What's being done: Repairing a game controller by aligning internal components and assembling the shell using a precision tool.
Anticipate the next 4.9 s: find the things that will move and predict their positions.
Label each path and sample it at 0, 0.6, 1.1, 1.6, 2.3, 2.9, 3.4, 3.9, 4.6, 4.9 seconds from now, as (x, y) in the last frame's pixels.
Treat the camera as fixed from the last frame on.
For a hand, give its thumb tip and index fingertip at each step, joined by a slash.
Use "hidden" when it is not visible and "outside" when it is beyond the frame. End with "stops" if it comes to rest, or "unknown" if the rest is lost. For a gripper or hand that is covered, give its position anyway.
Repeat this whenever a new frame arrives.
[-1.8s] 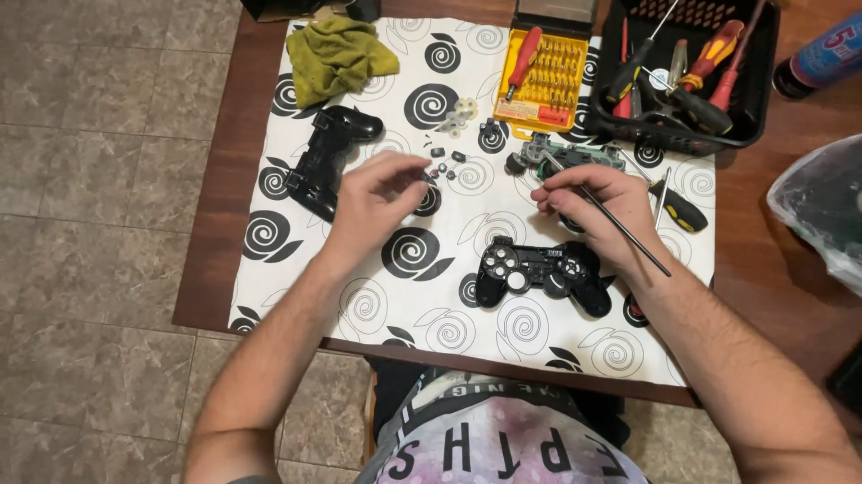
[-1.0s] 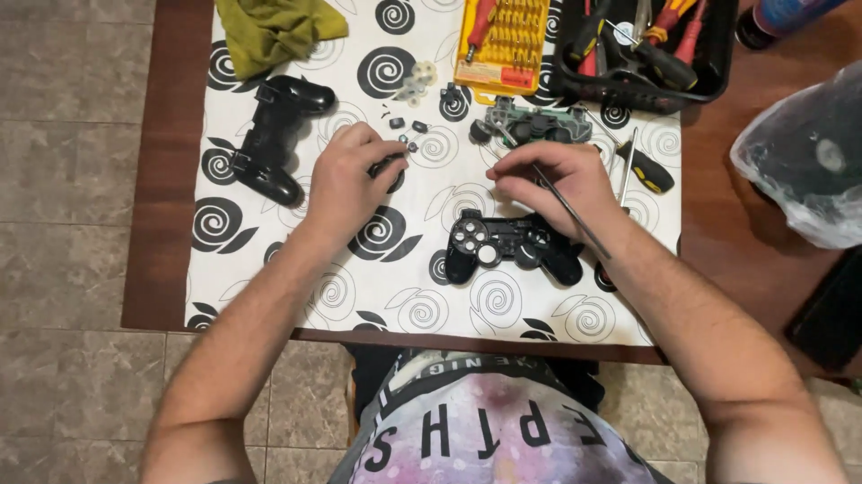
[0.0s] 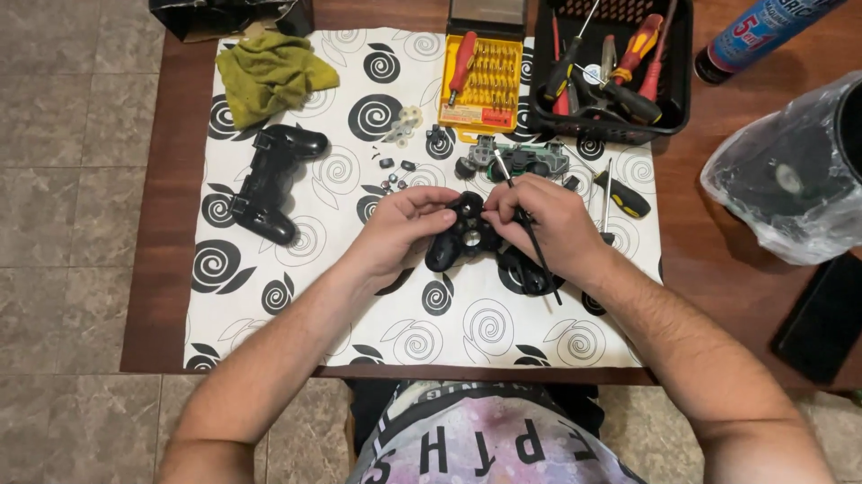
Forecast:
black controller front shell with button holes: (493, 234) (470, 202) (466, 194) (469, 191) (470, 191) (479, 190) (481, 182) (477, 187) (466, 219) (448, 248)
thin black-handled brush: (528, 227) (553, 209) (558, 207) (558, 212) (561, 212) (575, 196) (581, 192) (567, 191) (538, 207) (517, 241)
left hand: (458, 219)/(462, 198) (417, 195)/(416, 170) (408, 192)/(405, 169) (409, 196)/(407, 173) (409, 194)/(406, 170) (402, 186)/(407, 166) (462, 249)/(460, 247) (495, 297)/(496, 296) (491, 318)/(506, 326) (494, 338)/(509, 341)
right hand: (488, 210)/(506, 222) (493, 202)/(524, 191) (502, 191)/(515, 161) (502, 195)/(516, 177) (501, 192)/(521, 172) (526, 171)/(541, 146) (535, 164)/(544, 144) (523, 170)/(530, 146) (497, 202)/(503, 175) (481, 236)/(483, 217)

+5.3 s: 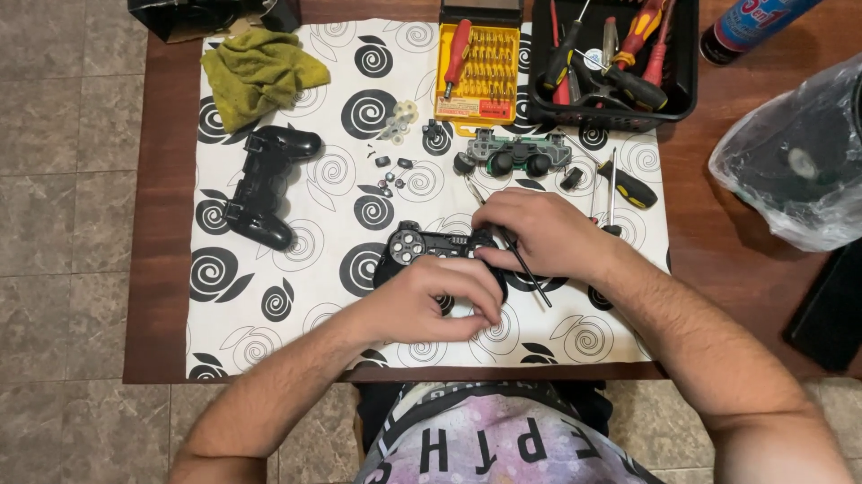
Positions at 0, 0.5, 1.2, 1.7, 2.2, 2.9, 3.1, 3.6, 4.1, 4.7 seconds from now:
thin black-handled brush: (510, 246) (545, 224) (562, 210) (557, 210) (561, 201) (556, 201) (550, 198) (558, 199) (528, 227) (531, 216)
small round controller button: hidden (444, 189) (457, 202) (456, 201) (459, 195) (463, 199) (461, 199) (462, 199) (465, 203) (469, 209)
left hand: (491, 321)/(501, 324) (441, 191)/(443, 183) (460, 219)/(448, 171) (461, 217)/(450, 176) (454, 209)/(460, 184) (458, 215)/(463, 190) (456, 214)/(462, 189) (457, 215)/(462, 193) (470, 223)/(480, 208) (468, 221)/(472, 196)
right hand: (479, 251)/(477, 226) (505, 201)/(492, 175) (505, 205)/(489, 206) (502, 202)/(486, 207) (504, 195)/(487, 197) (502, 196)/(484, 198) (505, 193)/(488, 198) (512, 182)/(492, 178) (475, 213)/(475, 200) (488, 202)/(476, 193)

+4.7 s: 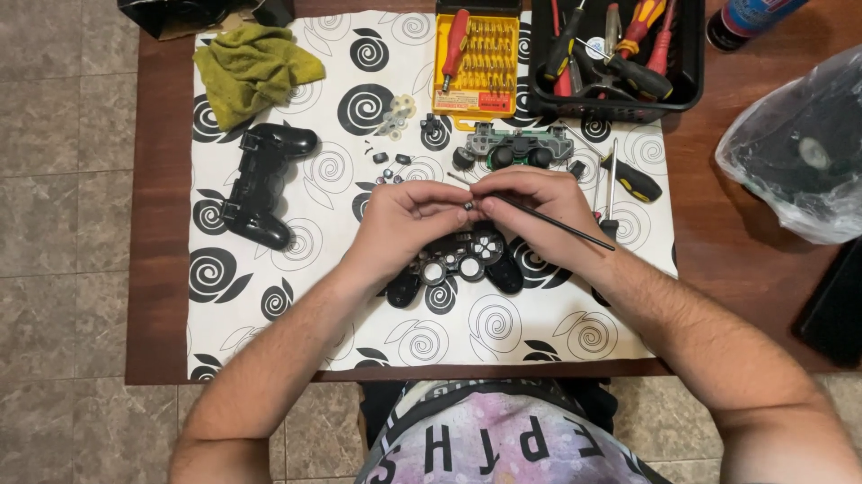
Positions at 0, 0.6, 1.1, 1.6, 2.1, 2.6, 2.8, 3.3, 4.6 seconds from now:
black controller front shell with button holes: (451, 255) (451, 255) (451, 255) (453, 256) (454, 237) (463, 244) (468, 243) (451, 216) (467, 195)
thin black-handled brush: (532, 212) (543, 211) (543, 213) (505, 236) (516, 224) (523, 235) (528, 231) (543, 192) (583, 176)
small round controller button: (469, 206) (385, 178) stops
left hand: (468, 218)/(472, 192) (375, 188)/(386, 170) (364, 186)/(377, 171) (398, 187)/(405, 178) (436, 214)/(450, 199) (434, 209)/(450, 204) (429, 194)/(448, 202) (415, 191)/(427, 173) (399, 173)/(440, 170)
right hand: (488, 198)/(476, 189) (494, 190)/(483, 182) (493, 193)/(483, 186) (470, 252)/(475, 238) (478, 222)/(477, 212) (479, 228)/(478, 223) (480, 227)/(477, 225) (496, 196)/(488, 162) (542, 153)/(528, 143)

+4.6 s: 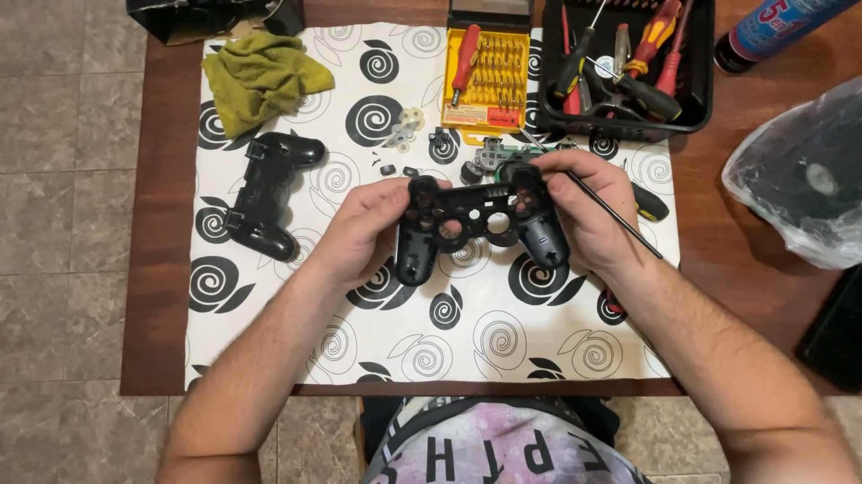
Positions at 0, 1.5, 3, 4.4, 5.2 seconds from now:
black controller front shell with button holes: (477, 212) (494, 219) (497, 210) (488, 207) (489, 210)
thin black-handled brush: (593, 196) (604, 183) (697, 130) (573, 234) (579, 226)
left hand: (410, 190)/(450, 187) (465, 295)/(465, 221) (426, 203)/(456, 188) (429, 208)/(468, 187) (430, 213)/(470, 188)
right hand: (552, 172)/(537, 161) (573, 194)/(564, 150) (686, 125)/(705, 104) (523, 214)/(503, 212) (524, 204)/(505, 203)

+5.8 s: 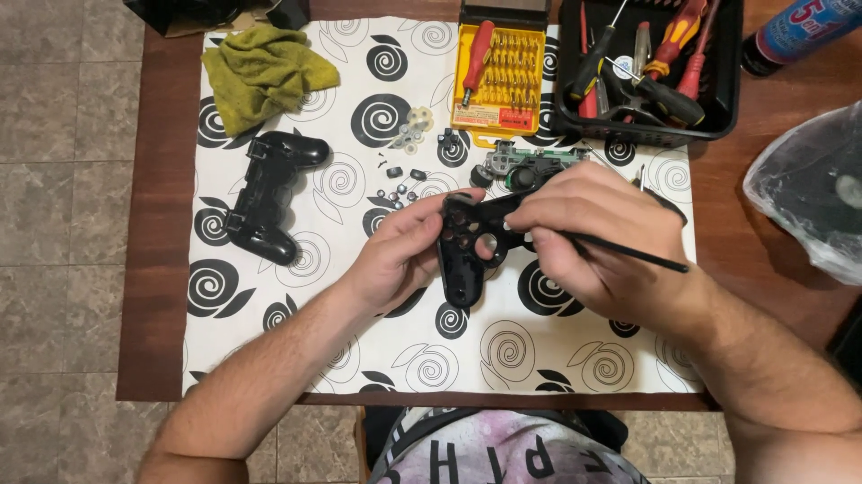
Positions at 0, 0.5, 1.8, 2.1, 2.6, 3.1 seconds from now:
black controller front shell with button holes: (500, 221) (496, 213) stops
thin black-handled brush: (598, 242) (576, 261) (576, 249) (585, 242) (595, 230) (582, 239)
left hand: (438, 220)/(479, 195) (430, 212)/(474, 191) (424, 203)/(467, 183) (418, 194)/(459, 177) (419, 198)/(458, 175) (423, 198)/(464, 182)
right hand: (535, 219)/(516, 220) (522, 237)/(503, 230) (531, 232)/(517, 231) (534, 224)/(524, 227) (545, 209)/(530, 215) (532, 219)/(515, 216)

